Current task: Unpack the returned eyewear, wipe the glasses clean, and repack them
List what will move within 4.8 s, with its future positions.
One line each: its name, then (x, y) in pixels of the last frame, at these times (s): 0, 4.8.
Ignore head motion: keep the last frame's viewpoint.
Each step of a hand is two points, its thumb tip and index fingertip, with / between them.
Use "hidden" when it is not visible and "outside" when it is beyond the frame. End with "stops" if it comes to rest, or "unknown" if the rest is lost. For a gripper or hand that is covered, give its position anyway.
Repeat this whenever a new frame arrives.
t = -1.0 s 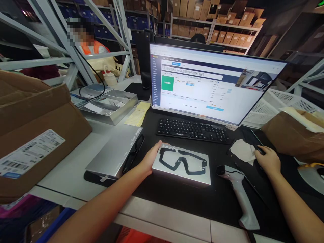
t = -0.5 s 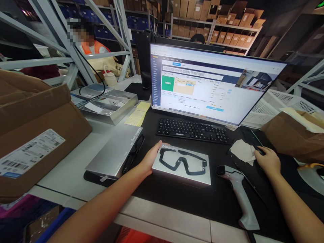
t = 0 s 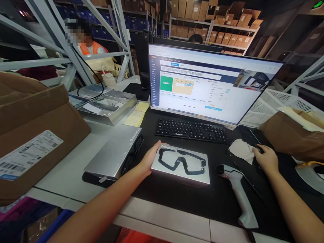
silver eyewear box: (181, 163) (200, 196)
left hand: (160, 142)/(168, 145) (114, 127)/(115, 126)
right hand: (254, 148)/(255, 145) (206, 218)/(218, 181)

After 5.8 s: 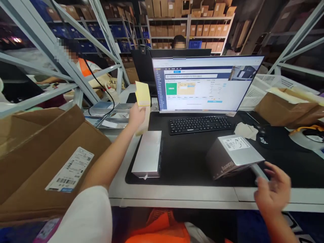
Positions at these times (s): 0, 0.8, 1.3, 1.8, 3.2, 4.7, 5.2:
silver eyewear box: (234, 157) (234, 157) (234, 157) (234, 157) (234, 157) (227, 160) (229, 157)
bundle of yellow sticker sheets: (143, 107) (195, 158) (195, 169) (192, 171) (186, 152) (120, 108) (144, 113)
left hand: (144, 106)/(143, 104) (198, 163)/(204, 142) (198, 172)/(203, 152) (197, 170)/(202, 153) (189, 156)/(191, 136) (130, 99)/(123, 95) (151, 102)/(149, 102)
right hand: (259, 177)/(269, 164) (207, 154)/(212, 162) (206, 161)/(205, 165) (206, 161)/(206, 163) (198, 152)/(200, 150) (246, 169)/(240, 156) (245, 167)/(242, 158)

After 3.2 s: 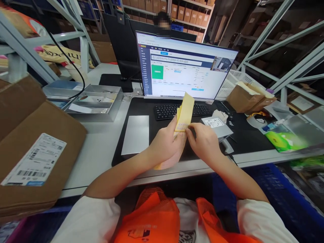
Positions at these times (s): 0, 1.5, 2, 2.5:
silver eyewear box: (217, 128) (209, 135) (210, 133) (206, 133)
bundle of yellow sticker sheets: (180, 128) (106, 84) (128, 96) (161, 96)
left hand: (181, 133)/(182, 116) (118, 74)/(106, 69) (136, 85)/(133, 85) (180, 117)/(182, 106)
right hand: (188, 129)/(189, 129) (222, 140)/(218, 131) (220, 139)/(220, 132) (218, 150)/(221, 140)

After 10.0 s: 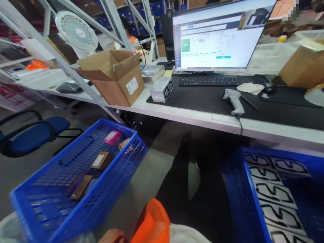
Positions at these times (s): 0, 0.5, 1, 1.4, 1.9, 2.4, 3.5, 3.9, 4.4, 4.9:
silver eyewear box sleeve: (162, 89) (162, 89) (162, 89) (162, 89) (170, 69) (191, 71) (176, 70) (176, 66) (164, 58) (157, 71)
white inner box tray: hidden hidden hidden hidden hidden hidden (192, 76) (189, 76) (186, 72) (194, 88)
black glasses pouch: hidden hidden hidden hidden hidden hidden (191, 76) (189, 76) (184, 70) (191, 85)
pink cloth in clear packet: hidden hidden hidden hidden hidden hidden (192, 76) (192, 75) (191, 74) (199, 87)

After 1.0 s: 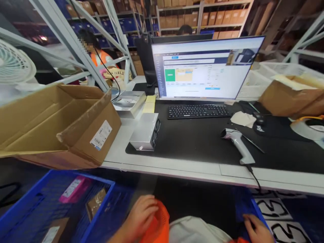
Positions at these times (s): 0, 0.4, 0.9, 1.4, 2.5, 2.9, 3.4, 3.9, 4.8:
silver eyewear box sleeve: (145, 132) (149, 131) (160, 111) (187, 111) (167, 109) (167, 107) (151, 100) (143, 115) (155, 109)
white inner box tray: hidden hidden hidden hidden (192, 124) (189, 124) (186, 122) (197, 138) (203, 130)
black glasses pouch: hidden hidden hidden hidden (192, 127) (188, 127) (182, 122) (192, 135) (198, 136)
pink cloth in clear packet: hidden hidden hidden hidden (189, 122) (189, 121) (189, 121) (200, 132) (234, 127)
left hand: (149, 207)/(156, 207) (159, 128)/(150, 117) (157, 108)/(157, 105) (184, 114)/(180, 111) (160, 109)/(156, 106) (162, 109)/(146, 108) (143, 103)/(133, 101) (151, 124)/(119, 115) (214, 141)/(216, 137)

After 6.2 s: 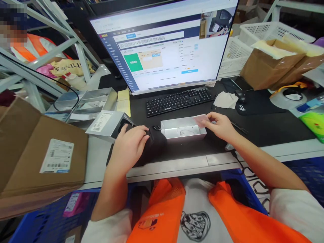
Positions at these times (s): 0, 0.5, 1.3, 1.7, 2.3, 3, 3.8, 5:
white inner box tray: (183, 128) (183, 128) (183, 128) (183, 128) (186, 137) (183, 113) stops
black glasses pouch: (149, 145) (148, 142) (146, 142) (146, 142) (146, 142) (146, 142) (181, 149) (184, 143)
pink cloth in clear packet: (201, 121) (197, 121) (196, 130) (188, 130) (173, 134) hidden hidden hidden
left hand: (147, 137)/(148, 138) (148, 138)/(156, 127) (180, 134)/(181, 131) (189, 134)/(191, 132) (184, 150)/(185, 149) (173, 128)/(170, 118) (165, 152)/(166, 140) (169, 138)/(171, 135)
right hand: (202, 121)/(204, 123) (196, 124)/(195, 122) (202, 131)/(195, 137) (200, 131)/(193, 132) (225, 111)/(224, 107) (244, 118)/(248, 121) (214, 142)/(209, 123) (190, 152)/(184, 131)

